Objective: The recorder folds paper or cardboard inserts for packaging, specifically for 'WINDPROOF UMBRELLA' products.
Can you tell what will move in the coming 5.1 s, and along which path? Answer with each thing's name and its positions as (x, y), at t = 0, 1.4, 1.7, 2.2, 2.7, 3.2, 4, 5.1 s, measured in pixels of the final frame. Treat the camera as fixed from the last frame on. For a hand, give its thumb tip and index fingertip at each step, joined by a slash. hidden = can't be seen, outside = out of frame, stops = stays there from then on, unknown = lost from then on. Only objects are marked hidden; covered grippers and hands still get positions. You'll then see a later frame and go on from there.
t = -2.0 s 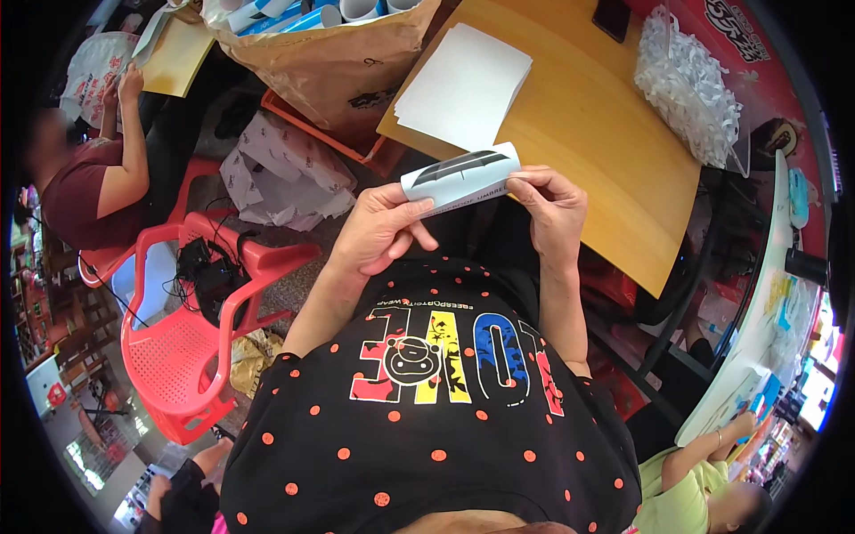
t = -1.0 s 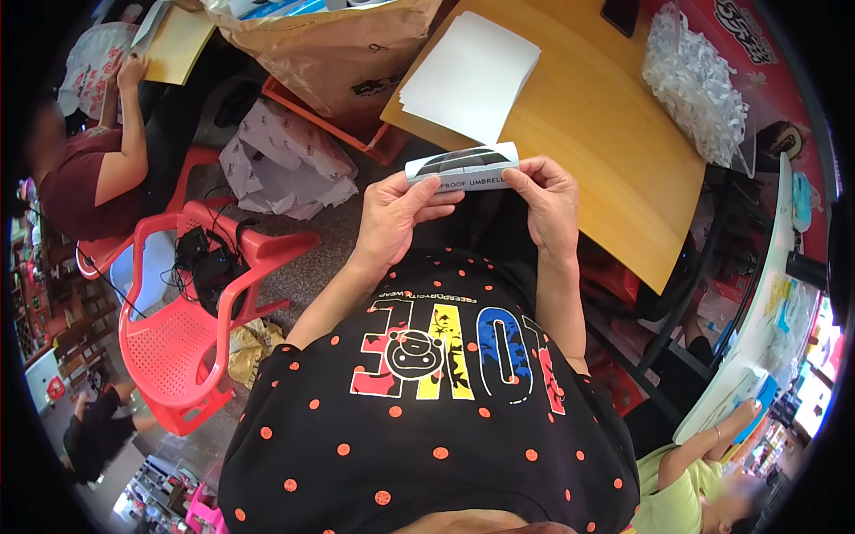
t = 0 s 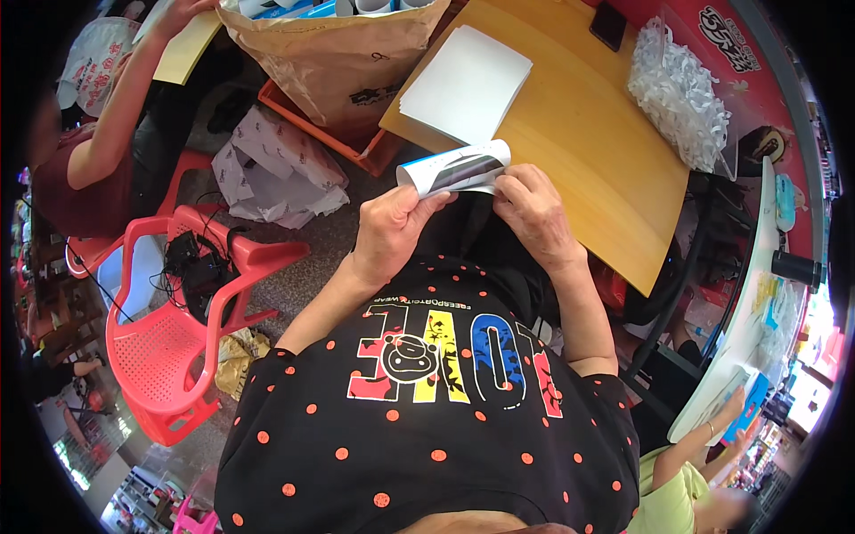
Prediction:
printed umbrella paper sleeve: (454, 168) (461, 177) (461, 169) (465, 156) (504, 169) (493, 137) (480, 145) (455, 154)
white adhesive backing strip: hidden hidden (483, 212) (475, 189) (507, 226) (735, 58) hidden hidden
left hand: (445, 197)/(445, 186) (442, 208)/(440, 194) (445, 204)/(440, 192) (443, 192)/(443, 174) (461, 209)/(472, 195) (449, 143)/(464, 139) (439, 140)/(456, 140) (458, 159)/(442, 145)
right hand: (505, 196)/(508, 194) (505, 192)/(507, 199) (507, 232)/(508, 232) (484, 208)/(492, 194) (522, 248)/(521, 240) (734, 74)/(733, 69) (531, 156)/(541, 160) (492, 159)/(492, 158)

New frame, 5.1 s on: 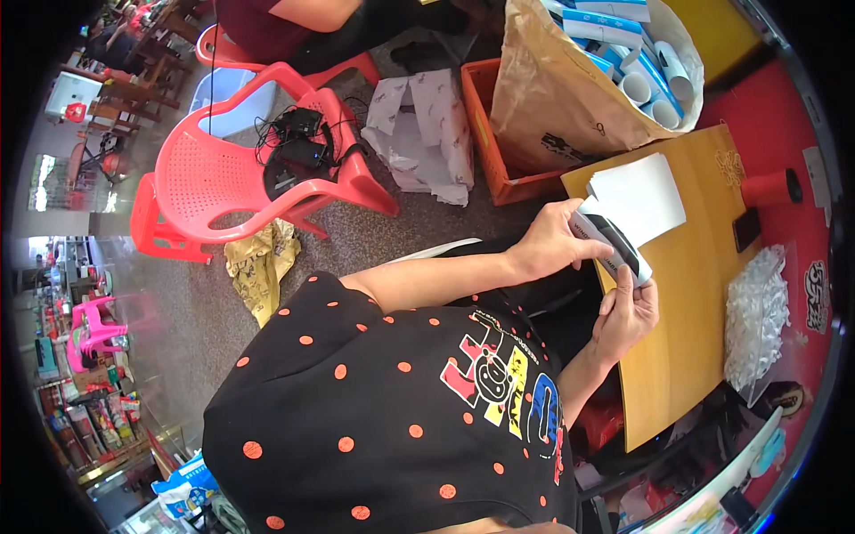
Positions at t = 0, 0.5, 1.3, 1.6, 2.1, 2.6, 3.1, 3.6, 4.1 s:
printed umbrella paper sleeve: (612, 243) (606, 252) (672, 99) (664, 39) (659, 42) (659, 42) hidden hidden hidden
printed umbrella paper sleeve: (639, 198) (639, 198) (639, 198) (639, 198) (639, 198) (639, 197) (586, 241) (600, 256) (602, 249)
left hand: (608, 248)/(602, 229) (574, 224)/(573, 232) (631, 90)/(623, 93) (657, 56)/(646, 48) (617, 133)/(617, 131) (551, 217)/(553, 216) (581, 197)/(595, 197) (573, 238)/(593, 257) (566, 240)/(575, 239)
right hand: (626, 266)/(625, 265) (629, 276)/(618, 282) (653, 301)/(639, 296) (649, 299)/(635, 296) (629, 263)/(655, 248) (616, 255)/(623, 241) (598, 318)/(605, 306) (635, 279)/(631, 275) (637, 279)/(639, 275)

